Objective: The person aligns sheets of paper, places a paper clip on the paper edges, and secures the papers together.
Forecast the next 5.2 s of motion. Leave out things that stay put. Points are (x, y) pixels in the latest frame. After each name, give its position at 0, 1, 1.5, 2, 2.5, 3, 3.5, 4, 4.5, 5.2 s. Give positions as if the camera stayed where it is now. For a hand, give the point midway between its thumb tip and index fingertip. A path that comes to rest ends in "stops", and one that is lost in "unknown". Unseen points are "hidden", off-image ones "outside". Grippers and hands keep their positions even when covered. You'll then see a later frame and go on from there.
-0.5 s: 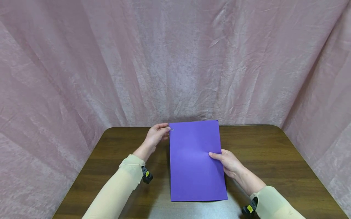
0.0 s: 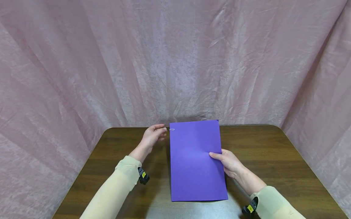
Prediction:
left hand: (164, 127) (159, 136) (166, 145) (175, 150) (180, 153) (181, 154) (181, 153) stops

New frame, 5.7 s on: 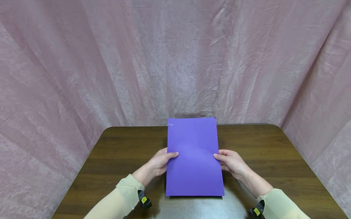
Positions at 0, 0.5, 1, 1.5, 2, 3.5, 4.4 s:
left hand: (178, 151) (176, 151) (173, 152) (172, 152) (173, 149) stops
right hand: (210, 155) (212, 154) (211, 154) (210, 154) (210, 151) (210, 148) (210, 147)

